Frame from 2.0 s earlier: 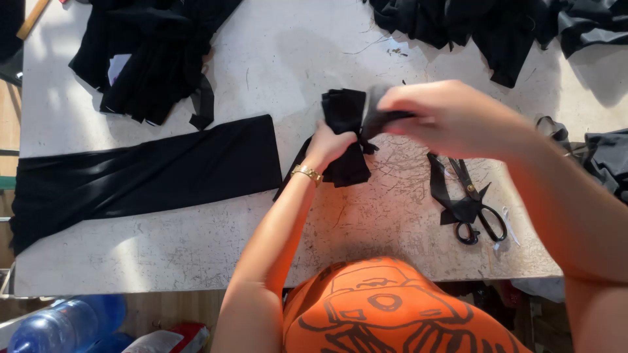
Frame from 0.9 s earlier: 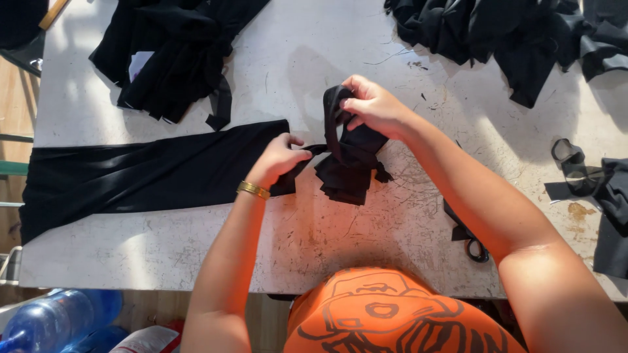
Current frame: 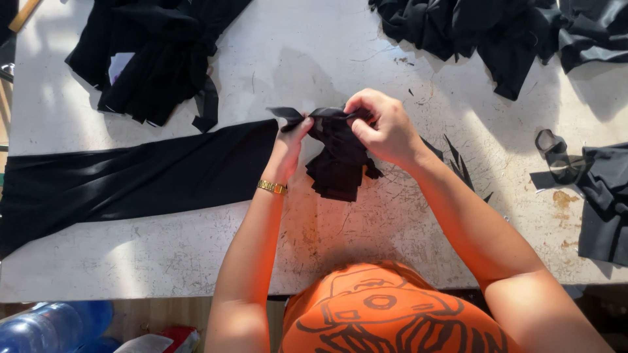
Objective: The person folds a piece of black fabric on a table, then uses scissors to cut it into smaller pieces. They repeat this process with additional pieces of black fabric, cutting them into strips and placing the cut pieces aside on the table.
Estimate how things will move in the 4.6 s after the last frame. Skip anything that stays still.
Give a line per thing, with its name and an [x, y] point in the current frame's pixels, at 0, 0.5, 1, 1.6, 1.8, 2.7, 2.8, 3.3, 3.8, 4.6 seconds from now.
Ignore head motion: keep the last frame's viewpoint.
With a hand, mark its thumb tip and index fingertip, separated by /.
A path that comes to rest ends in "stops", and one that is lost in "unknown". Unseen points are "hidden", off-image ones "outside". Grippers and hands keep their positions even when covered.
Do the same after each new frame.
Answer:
tied bundle of black fabric pieces: [341, 159] [341, 161] [337, 159] [336, 158] [336, 161] [330, 158] [330, 158] [329, 158] [330, 148] [345, 146]
left hand: [313, 117]/[311, 116] [335, 160]/[339, 112] [336, 118]/[332, 129] [334, 134]/[335, 130] [336, 150]/[330, 134] [314, 135]/[319, 141] [313, 134]/[321, 135] [316, 134]/[324, 126] [277, 136]/[276, 127] [263, 123]/[267, 126]
right hand: [354, 125]/[348, 115] [334, 107]/[326, 100] [336, 119]/[336, 122] [336, 153]/[334, 150] [348, 137]/[339, 122] [341, 125]/[334, 119] [339, 126]/[331, 123] [340, 134]/[336, 131] [372, 147]/[377, 146] [401, 142]/[404, 140]

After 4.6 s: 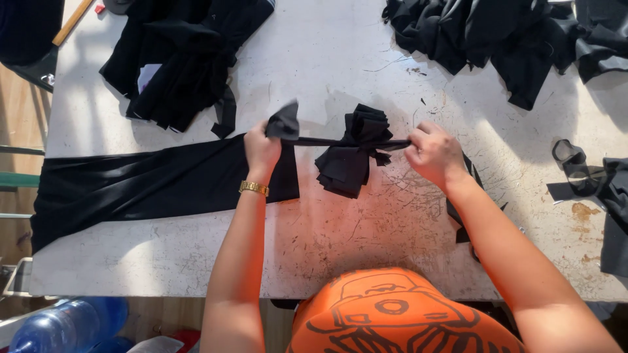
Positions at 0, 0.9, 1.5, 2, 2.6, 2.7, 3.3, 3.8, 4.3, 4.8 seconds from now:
tied bundle of black fabric pieces: [354, 150] [360, 151] [361, 156] [354, 152] [351, 152] [356, 160] [362, 179] [362, 180] [353, 194] [365, 187]
left hand: [275, 127]/[278, 131] [357, 153]/[367, 138] [364, 151]/[366, 143] [332, 126]/[337, 126] [333, 124]/[340, 122] [343, 128]/[348, 126] [347, 147]/[352, 145] [358, 150]/[359, 149] [368, 178]/[372, 171] [366, 164]/[364, 175]
right hand: [410, 147]/[413, 145] [377, 145]/[375, 139] [389, 137]/[384, 132] [400, 151]/[397, 148] [408, 152]/[400, 152] [407, 150]/[393, 148] [390, 154]/[380, 152] [410, 145]/[408, 151] [373, 180]/[368, 167] [372, 169]/[372, 158]

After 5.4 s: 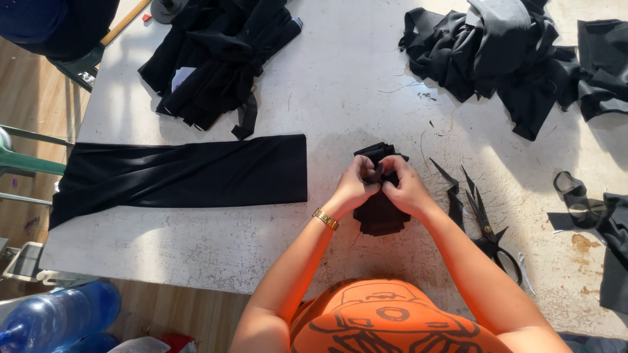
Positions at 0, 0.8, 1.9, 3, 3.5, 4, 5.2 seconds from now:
tied bundle of black fabric pieces: [381, 191] [376, 186] [386, 190] [206, 23] [192, 47] stops
flat black fabric panel: hidden hidden hidden [505, 43] [517, 38] [460, 88] [375, 156]
left hand: [376, 187]/[372, 170] [370, 170]/[372, 174] [356, 186]/[351, 180] [205, 45]/[189, 33] [198, 51]/[162, 12] [398, 103]/[407, 52] [342, 185]/[332, 169]
right hand: [385, 185]/[381, 167] [386, 176]/[375, 166] [406, 181]/[409, 181] [506, 100]/[518, 88] [563, 26]/[561, 10] [485, 66]/[491, 45] [443, 207]/[454, 189]

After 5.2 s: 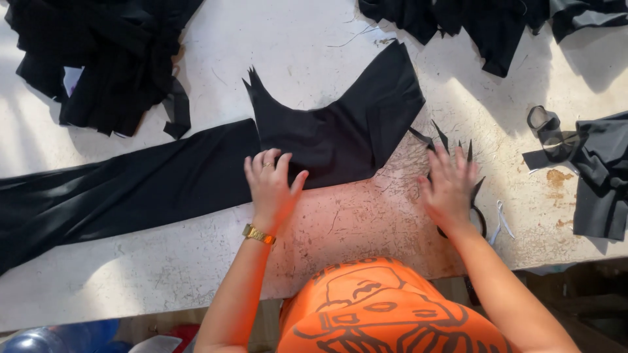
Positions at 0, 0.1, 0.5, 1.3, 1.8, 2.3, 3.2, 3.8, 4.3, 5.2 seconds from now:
ragged black fabric remnant: hidden hidden hidden hidden outside outside outside [508, 98] [454, 105] [363, 179]
narrow black fabric strip: [432, 149] [431, 153] [430, 166] [416, 212] stops
dark grey fabric scrap: [587, 18] [587, 18] [587, 18] [587, 18] [569, 17] [576, 68] stops
left hand: [305, 172]/[290, 156] [318, 162]/[301, 142] [306, 142]/[290, 114] [323, 131]/[300, 98] [307, 139]/[293, 112] [309, 134]/[297, 111] [322, 140]/[312, 120] [513, 119]/[548, 102] outside/[541, 18] [395, 169]/[376, 160]
right hand: [417, 175]/[427, 152] [391, 163]/[396, 136] [388, 181]/[402, 175] [477, 82]/[484, 69] [568, 29]/[578, 24] outside outside [541, 34]/[522, 47] [454, 145]/[488, 136] [404, 209]/[398, 207]

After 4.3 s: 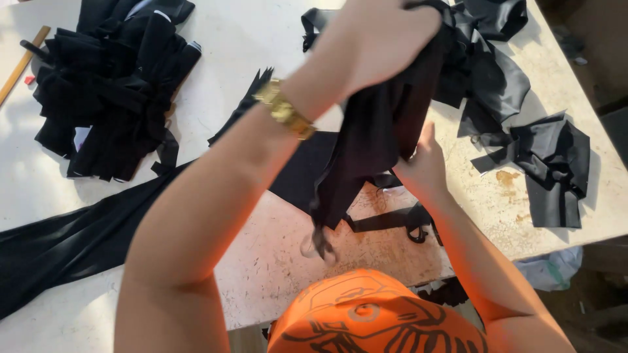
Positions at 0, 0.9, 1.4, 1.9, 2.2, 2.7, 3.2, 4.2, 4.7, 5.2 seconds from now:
black tailor's scissors: [422, 221] [422, 221] [422, 221] [422, 221] [422, 221] [432, 199] [432, 197] [388, 235] [439, 199] [380, 224]
flat black fabric panel: [299, 169] [299, 169] [299, 169] [299, 169] [299, 169] [304, 149] [293, 150] stops
ragged black fabric remnant: [383, 118] [321, 183] [360, 91] [125, 234] [207, 209] stops
narrow black fabric strip: [388, 221] [388, 221] [388, 221] [388, 221] [388, 221] [388, 221] [388, 221] [412, 231] [481, 180] [481, 180]
left hand: [388, 33]/[386, 43] [309, 150]/[300, 149] [235, 53]/[240, 59] [29, 190]/[35, 184] [280, 199]/[257, 155] [324, 176]/[300, 142] [329, 197]/[309, 169] [368, 269]/[376, 269] [319, 193]/[298, 171] [328, 199]/[293, 169]
right hand: [386, 146]/[413, 137] [363, 210]/[358, 210] [445, 115]/[451, 95] [418, 198]/[420, 193] [365, 187]/[366, 159] [430, 228]/[440, 210] [425, 233]/[442, 219] [382, 268]/[389, 258] [435, 237]/[453, 221] [387, 240]/[389, 254]

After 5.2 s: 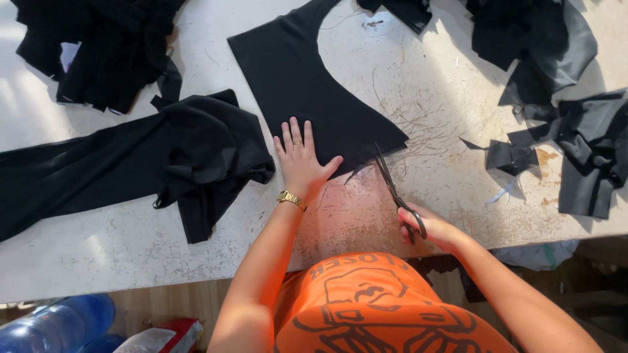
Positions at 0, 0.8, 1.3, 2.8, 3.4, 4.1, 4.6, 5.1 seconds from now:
black tailor's scissors: [394, 192] [379, 161] [365, 143] [336, 91] [325, 67] [307, 23] [299, 62] [441, 78]
flat black fabric panel: [309, 96] [309, 96] [309, 96] [309, 96] [309, 96] [309, 96] [309, 96] [309, 122]
left hand: [341, 160]/[307, 122] [342, 158]/[306, 120] [341, 158]/[306, 120] [338, 158]/[303, 119] [339, 157]/[304, 118] [337, 154]/[302, 117] [337, 153]/[303, 119] [350, 174]/[320, 135]
right hand: [399, 210]/[398, 224] [380, 182]/[389, 194] [364, 161]/[373, 176] [330, 106]/[347, 122] [322, 81]/[340, 99] [311, 34]/[329, 57] [310, 106]/[321, 80] [426, 108]/[446, 88]

